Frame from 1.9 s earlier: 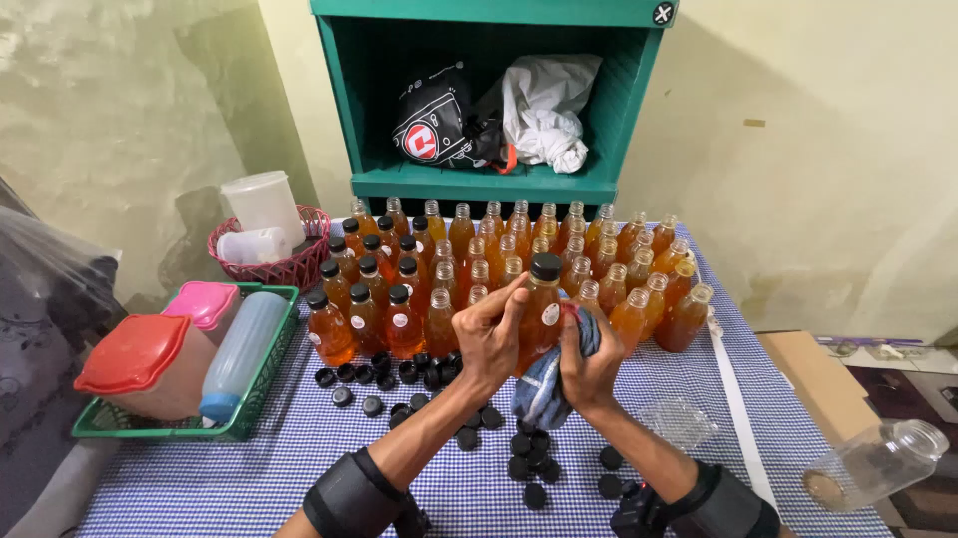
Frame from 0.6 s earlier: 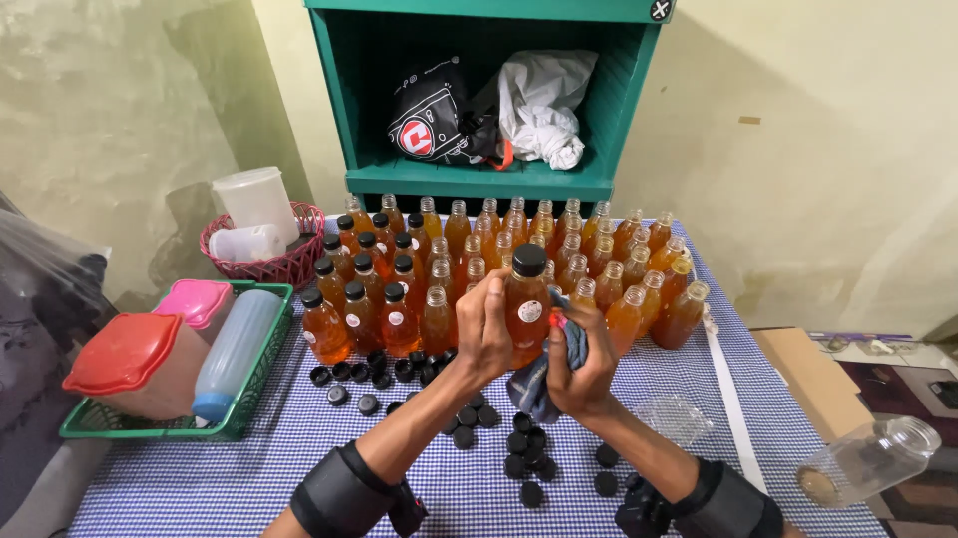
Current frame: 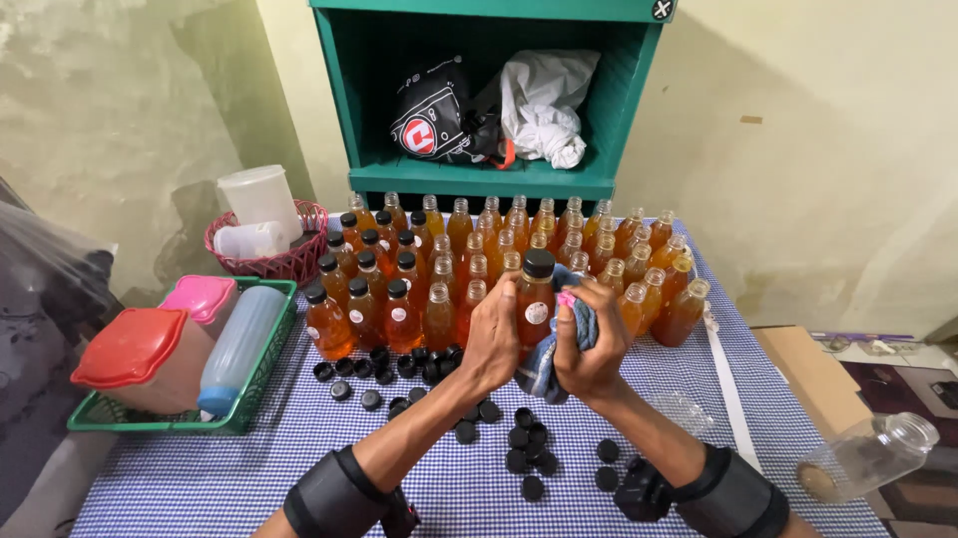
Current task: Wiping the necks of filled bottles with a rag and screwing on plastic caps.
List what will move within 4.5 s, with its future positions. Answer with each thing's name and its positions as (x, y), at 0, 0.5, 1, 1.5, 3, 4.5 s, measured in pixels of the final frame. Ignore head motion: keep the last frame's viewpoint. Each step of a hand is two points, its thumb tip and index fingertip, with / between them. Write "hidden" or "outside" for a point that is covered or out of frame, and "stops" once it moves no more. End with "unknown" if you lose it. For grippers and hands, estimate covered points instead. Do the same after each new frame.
capped bottle of amber drink with round sticker: (534, 308) (524, 307) (524, 315) (524, 315) (517, 302) (483, 283)
blue rag: (560, 341) (550, 339) (558, 333) (547, 360) (536, 380) (573, 363)
left hand: (506, 281)/(539, 277) (500, 282)/(512, 282) (501, 290)/(515, 294) (486, 281)/(517, 288) (523, 294)/(511, 268) (493, 267)/(476, 247)
right hand: (564, 306)/(572, 290) (552, 310)/(556, 295) (557, 311)/(559, 296) (559, 323)/(557, 309) (553, 324)/(550, 305) (554, 319)/(564, 291)

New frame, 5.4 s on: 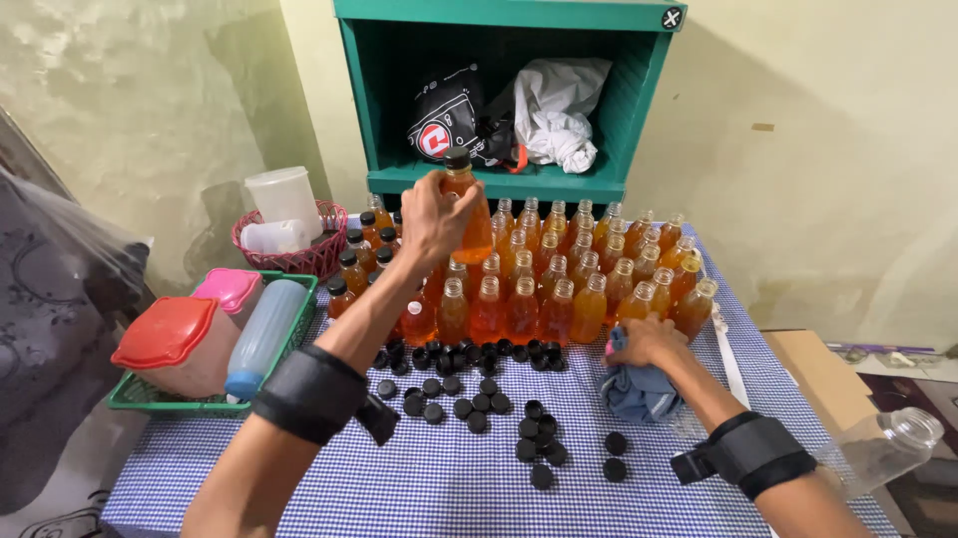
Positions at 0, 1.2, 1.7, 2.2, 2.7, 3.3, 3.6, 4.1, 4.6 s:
capped bottle of amber drink with round sticker: (467, 212) (464, 195) (470, 206) (470, 225) (464, 236) stops
blue rag: (638, 389) (631, 382) (623, 376) (620, 373) (618, 376) (620, 375) (622, 373) (624, 379) (630, 386)
left hand: (480, 183)/(459, 183) (476, 170)/(464, 154) (483, 185)/(468, 173) (481, 209)/(463, 204) (468, 225)/(457, 215) (481, 210)/(459, 213) (468, 218)/(450, 211) (464, 249)/(458, 234) (455, 213)/(454, 203)
right hand: (602, 364)/(623, 332) (621, 387)/(607, 338) (618, 382)/(600, 332) (614, 382)/(596, 334) stops

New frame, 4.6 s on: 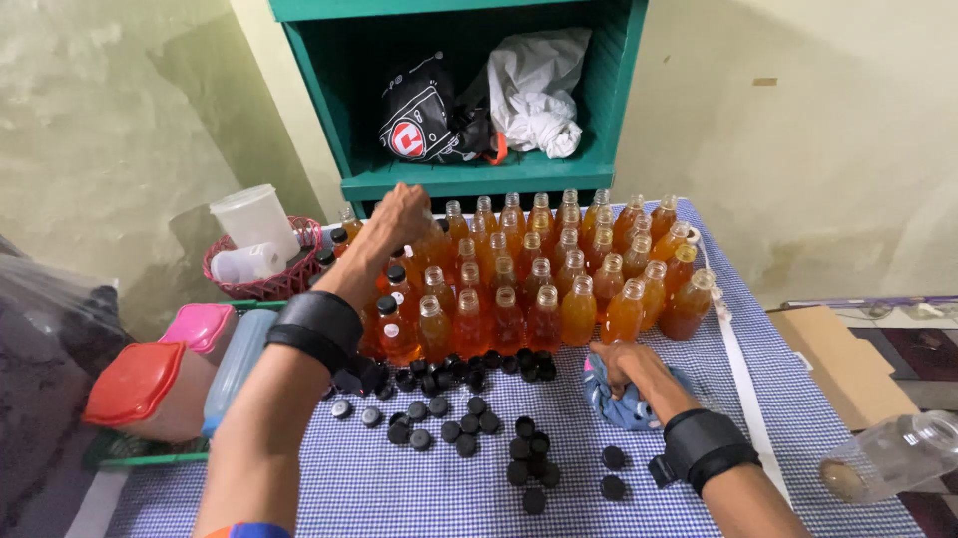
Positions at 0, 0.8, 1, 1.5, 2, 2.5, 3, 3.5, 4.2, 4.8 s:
blue rag: (629, 396) (622, 412) (617, 410) (614, 409) (605, 406) (601, 408) (586, 411) stops
bottle of amber drink: (431, 244) (474, 328) (488, 355) (497, 379) stops
black plastic cap: hidden hidden hidden hidden hidden hidden hidden hidden (537, 362) (558, 343)
left hand: (425, 224)/(424, 212) (477, 293)/(472, 283) (484, 319)/(480, 314) (497, 357)/(488, 343) (499, 349)/(488, 338) (499, 348)/(491, 339) (500, 349)/(490, 344) (512, 376)/(488, 347) (437, 292)/(417, 257) (448, 334)/(414, 263)
right hand: (616, 395)/(590, 341) (612, 396)/(586, 344) (612, 395)/(583, 340) (609, 394)/(581, 339) (607, 393)/(583, 334) (608, 393)/(593, 337) (539, 360)/(526, 347) (538, 358)/(531, 357) (546, 374)/(538, 360) (555, 358)/(551, 335)

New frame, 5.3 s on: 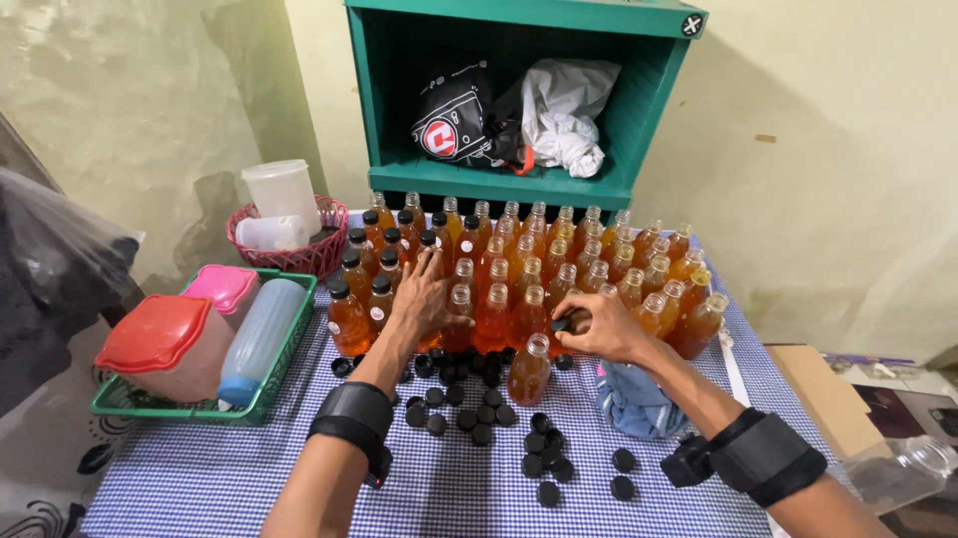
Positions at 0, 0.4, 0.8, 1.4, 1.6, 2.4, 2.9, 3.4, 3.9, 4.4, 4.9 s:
black plastic cap: (561, 324) (546, 327) (542, 335) stops
left hand: (472, 328)/(461, 278) (472, 328)/(461, 278) (471, 329)/(450, 282) (472, 328)/(457, 277) (472, 328)/(457, 280) (470, 331)/(446, 285) (471, 329)/(442, 290) (471, 330)/(450, 285) (473, 330)/(454, 283) (471, 331)/(449, 285) (478, 329)/(441, 257)
right hand: (562, 335)/(557, 315) (552, 340)/(534, 319) (552, 347)/(534, 331) (549, 348)/(531, 336) (550, 349)/(532, 337) (538, 354)/(535, 335) (530, 353)/(539, 333) (530, 358)/(546, 335) (528, 356)/(544, 334) (523, 354)/(546, 339) (530, 344)/(543, 331)

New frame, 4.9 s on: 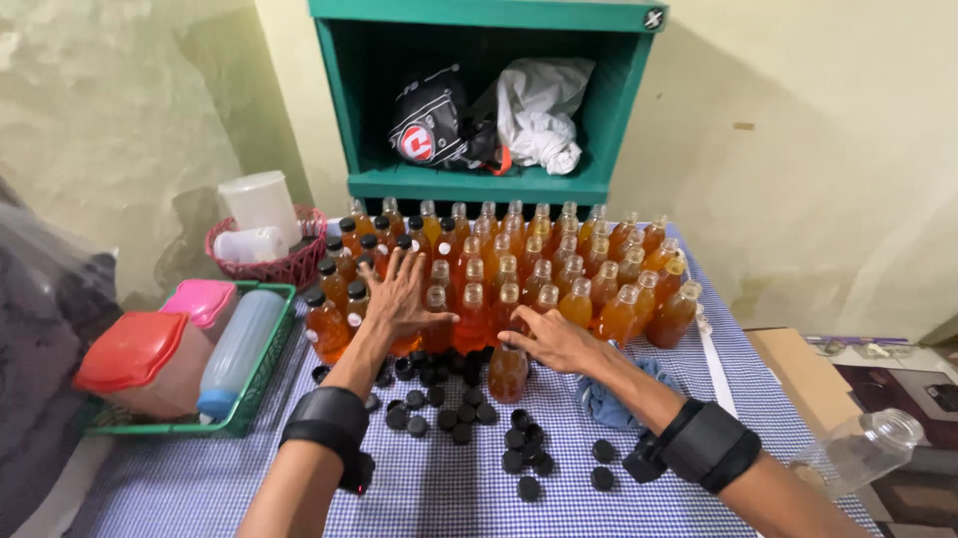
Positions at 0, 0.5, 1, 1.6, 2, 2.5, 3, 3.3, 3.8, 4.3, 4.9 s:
blue rag: (618, 400) (629, 400) (624, 394) (599, 347) (594, 334) (591, 308) (590, 306) (584, 313) (593, 306) (591, 302) (572, 346)
bottle of amber drink: (507, 371) (507, 371) (514, 370) (530, 340) (551, 325) (555, 328) (552, 323) (542, 304) (546, 307) (549, 301) (544, 281)
black plastic cap: (513, 330) (520, 342) (521, 339) (534, 305) (547, 281) (552, 281) (552, 280) (538, 260) (546, 263) (552, 255) (546, 235)
left hand: (456, 323)/(417, 254) (489, 314)/(480, 290) (529, 368)/(507, 344) (542, 330)/(534, 305) (561, 302)/(555, 295) (559, 294)/(556, 298) (558, 295)/(554, 293) (545, 272)/(541, 275) (558, 276)/(554, 278) (558, 268)/(551, 269) (542, 247)/(541, 245)
right hand: (504, 334)/(519, 321) (603, 400)/(598, 351) (607, 412)/(593, 350) (603, 349)/(591, 310) (593, 336)/(593, 296) (578, 313)/(586, 279) (576, 303)/(585, 288) (577, 301)/(583, 286) (580, 298)/(591, 284) (568, 304)/(586, 285) (552, 348)/(564, 324)

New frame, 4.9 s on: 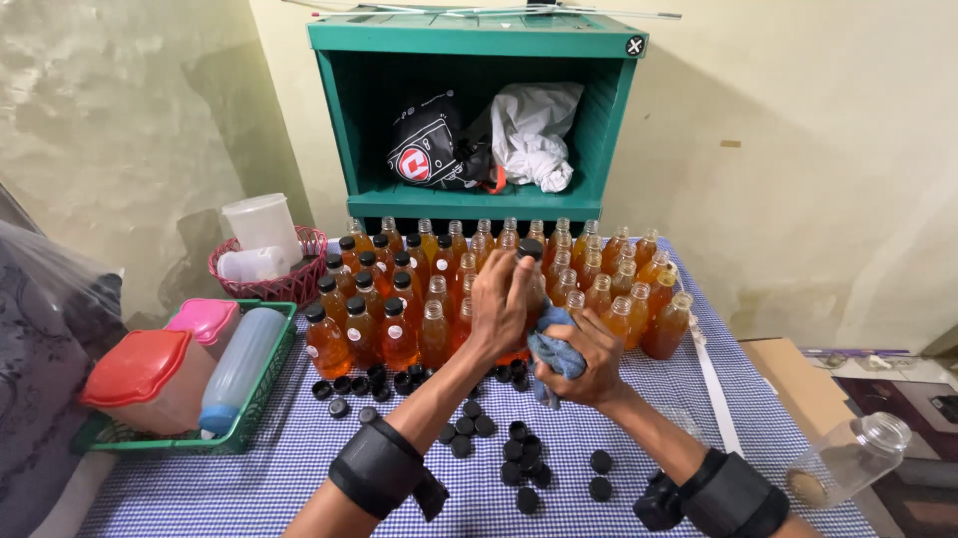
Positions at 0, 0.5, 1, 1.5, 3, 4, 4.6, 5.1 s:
blue rag: (555, 353) (557, 339) (558, 330) (560, 340) (577, 330) (561, 346) (558, 339) (557, 331)
bottle of amber drink: (531, 293) (527, 313) (520, 321) (528, 323) (539, 325) (525, 315) stops
black plastic cap: (530, 248) (528, 268) (519, 278) (529, 280) (543, 282) (525, 272) stops
left hand: (526, 260)/(526, 258) (530, 283)/(527, 285) (526, 292)/(525, 285) (533, 296)/(532, 285) (554, 311)/(533, 281) (526, 289)/(527, 278) (528, 296)/(528, 279) (532, 300)/(527, 286)
right hand: (540, 357)/(550, 333) (536, 348)/(556, 309) (541, 329)/(555, 291) (564, 308)/(556, 303) (579, 302)/(579, 287) (556, 337)/(567, 310) (548, 336)/(566, 304) (548, 327)/(560, 295)

